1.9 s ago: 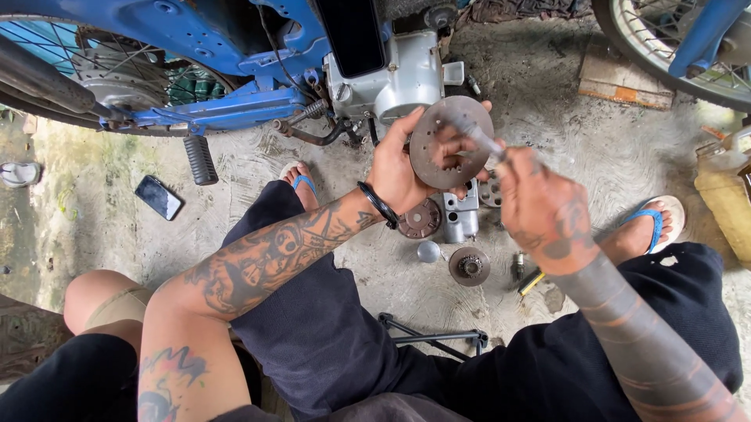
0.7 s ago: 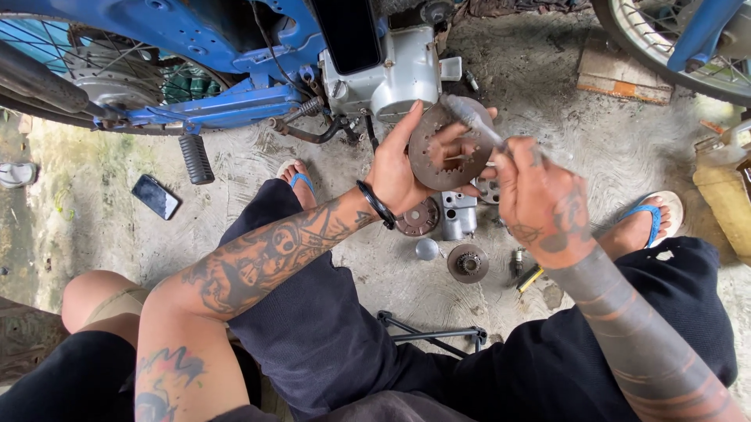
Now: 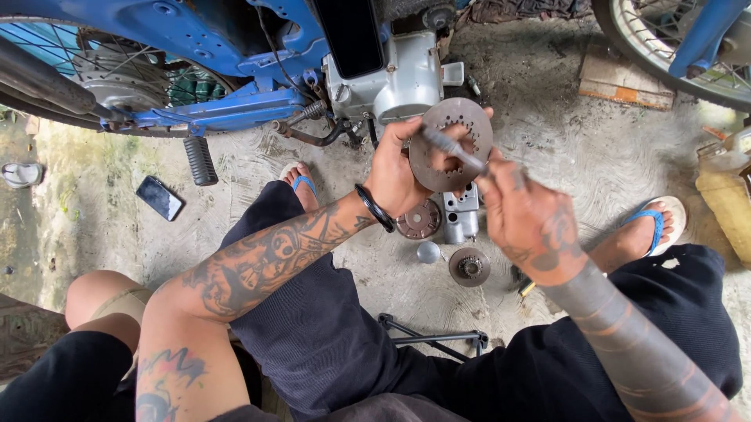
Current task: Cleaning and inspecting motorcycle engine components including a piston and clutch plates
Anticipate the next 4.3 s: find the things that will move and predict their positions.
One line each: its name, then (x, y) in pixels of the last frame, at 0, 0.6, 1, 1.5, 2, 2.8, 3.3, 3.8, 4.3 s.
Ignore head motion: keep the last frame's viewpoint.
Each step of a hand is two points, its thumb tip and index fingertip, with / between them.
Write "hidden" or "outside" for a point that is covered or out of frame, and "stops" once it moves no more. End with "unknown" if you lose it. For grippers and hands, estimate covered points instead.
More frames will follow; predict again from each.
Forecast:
gray toothbrush: (462, 155) (474, 147) (478, 145) (491, 135) (488, 143) (478, 150) (462, 161) (462, 164) (478, 152)
left hand: (417, 116)/(465, 132) (414, 98)/(475, 123) (413, 113)/(468, 125) (414, 95)/(492, 125) (413, 109)/(481, 155) (416, 106)/(481, 133) (418, 99)/(481, 132) (423, 114)/(481, 139) (426, 103)/(482, 128)
right hand: (491, 172)/(494, 175) (494, 168)/(499, 173) (492, 172)/(500, 172) (501, 161)/(504, 168) (499, 168)/(507, 165) (493, 171)/(500, 175) (487, 173)/(491, 180) (481, 178)/(489, 177) (489, 174)/(496, 177)

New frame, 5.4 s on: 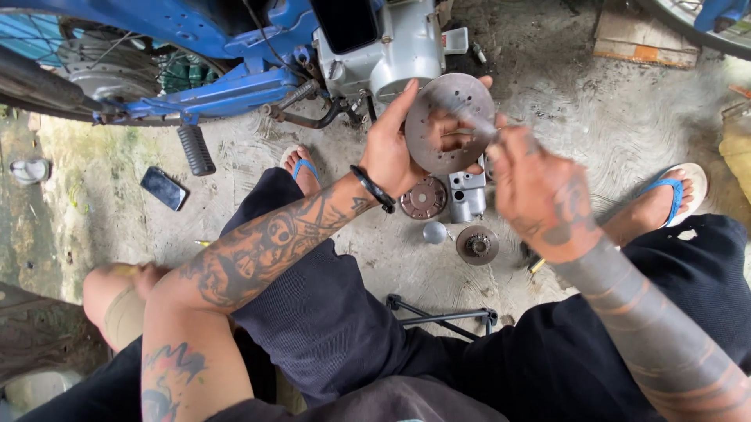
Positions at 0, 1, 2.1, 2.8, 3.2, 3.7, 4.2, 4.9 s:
round metal clutch plate: (449, 124) (461, 141) (463, 143) (459, 143) (453, 143) (457, 147) stops
gray toothbrush: (483, 127) (467, 149) (499, 123) (475, 139) (495, 122) (467, 154) (465, 163) (464, 162)
left hand: (413, 81)/(478, 87) (445, 85)/(486, 102) (444, 93)/(492, 113) (439, 98)/(488, 116) (432, 102)/(470, 118) (440, 96)/(471, 108) (443, 89)/(488, 120) (446, 93)/(486, 121)
right hand: (491, 157)/(500, 149) (495, 162)/(497, 162) (509, 160)/(509, 160) (497, 161)/(500, 158) (508, 148)/(507, 149) (493, 168)/(494, 171) (486, 174)/(490, 166) (491, 174)/(492, 172)

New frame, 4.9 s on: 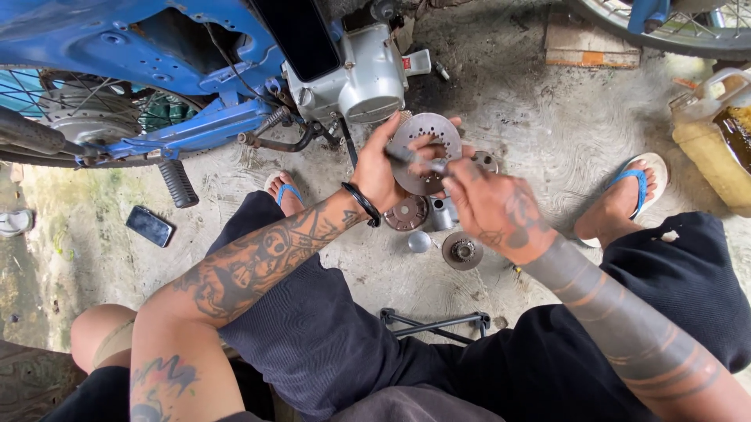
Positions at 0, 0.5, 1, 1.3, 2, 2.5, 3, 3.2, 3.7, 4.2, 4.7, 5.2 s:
round metal clutch plate: (426, 154) (415, 133) (397, 116) (403, 120) (394, 116) (383, 105) (418, 132) (422, 138) (414, 131) (416, 131) (427, 134) (404, 115)
gray toothbrush: (429, 165) (461, 134) (438, 164) (457, 143) (465, 127) (436, 149) (465, 125) (448, 141) (438, 166) (472, 140) (465, 127) (420, 158)
left hand: (404, 104)/(445, 125) (389, 93)/(436, 90) (363, 89)/(419, 76) (368, 93)/(429, 84) (358, 86)/(409, 80) (342, 82)/(401, 64) (388, 97)/(440, 93) (393, 104)/(441, 99) (384, 105)/(433, 87) (375, 103)/(434, 83) (392, 110)/(442, 92) (365, 96)/(416, 72)
right hand: (455, 174)/(457, 172) (478, 158)/(479, 156) (463, 178)/(469, 176) (481, 162)/(487, 157) (482, 151)/(487, 148) (459, 169)/(464, 159) (484, 148)/(483, 147) (468, 160)/(467, 159) (460, 188)/(462, 176) (492, 165)/(500, 156) (480, 158)/(483, 149) (443, 185)/(448, 171)

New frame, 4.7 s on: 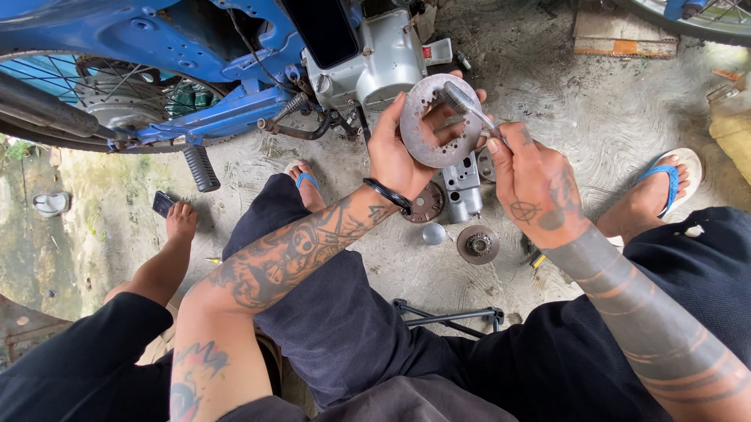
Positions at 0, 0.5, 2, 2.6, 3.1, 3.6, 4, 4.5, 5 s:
round metal clutch plate: (441, 121) (418, 101) (415, 114) (393, 93) (417, 114) (420, 123) (414, 116) (427, 120) (453, 140)
gray toothbrush: (480, 115) (434, 146) (430, 121) (435, 138) (472, 114) (442, 114) (429, 151) (482, 146) (483, 136)
left hand: (405, 96)/(457, 78) (380, 81)/(432, 58) (380, 97)/(420, 77) (350, 79)/(403, 57) (376, 93)/(421, 80) (381, 102)/(425, 83) (371, 97)/(419, 74) (384, 98)/(440, 86) (414, 113)/(466, 106)
right hand: (494, 146)/(498, 137) (456, 174)/(461, 159) (445, 145)/(453, 145) (454, 164)/(461, 151) (488, 143)/(498, 134) (459, 143)/(463, 120) (450, 177)/(457, 164) (503, 174)/(512, 162) (497, 160)/(507, 143)

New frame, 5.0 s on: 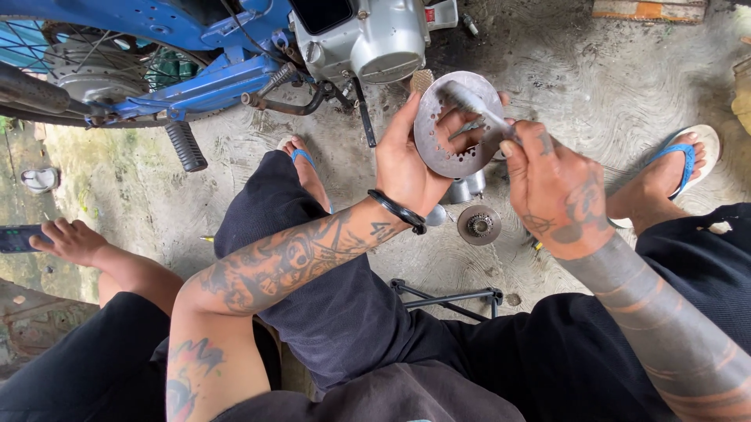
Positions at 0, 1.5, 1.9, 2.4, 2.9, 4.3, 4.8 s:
round metal clutch plate: (459, 124) (429, 103) (434, 102) (422, 102) (419, 101) (405, 83) (396, 83)
gray toothbrush: (492, 118) (508, 93) (454, 112) (468, 93) (427, 129) (428, 116) (474, 111)
left hand: (415, 93)/(475, 85) (390, 91)/(396, 97) (401, 103)/(403, 96) (388, 117)/(406, 76) (368, 106)/(396, 87) (362, 84)/(384, 66) (355, 85)/(371, 66)
right hand: (507, 146)/(518, 126) (525, 126)/(526, 119) (477, 132)/(490, 120) (474, 122)/(491, 113) (452, 147)/(467, 137) (447, 137)/(463, 124) (494, 135)/(509, 125)

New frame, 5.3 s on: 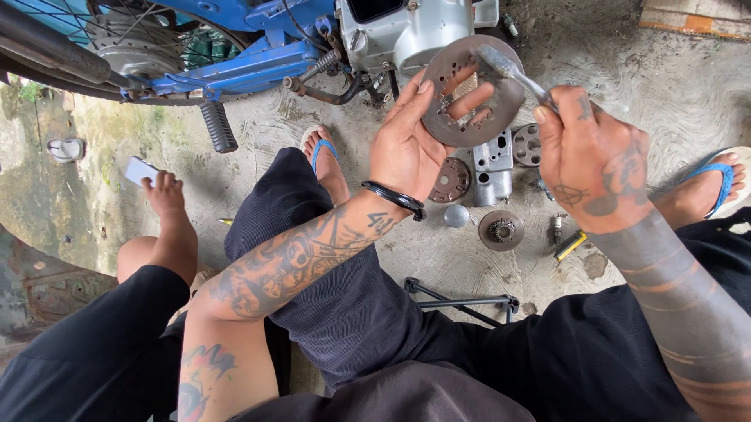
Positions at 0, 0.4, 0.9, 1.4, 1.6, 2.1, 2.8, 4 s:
round metal clutch plate: (472, 91) (458, 83) (453, 80) (488, 101) (497, 100) (459, 67) (476, 88) (487, 105)
gray toothbrush: (526, 82) (474, 108) (502, 128) (541, 106) (528, 106) (494, 133) (476, 146) (619, 82)
left hand: (429, 86)/(452, 61) (416, 80)/(432, 62) (409, 76)/(426, 52) (450, 96)/(461, 65) (460, 94)/(472, 65) (428, 76)/(430, 38) (413, 75)/(453, 57) (453, 105)/(464, 63)
right hand: (539, 111)/(555, 103) (495, 131)/(510, 121) (527, 151)/(539, 137) (559, 134)/(575, 126) (543, 134)/(559, 125) (519, 153)/(536, 142) (502, 162)/(514, 152) (602, 127)/(602, 126)

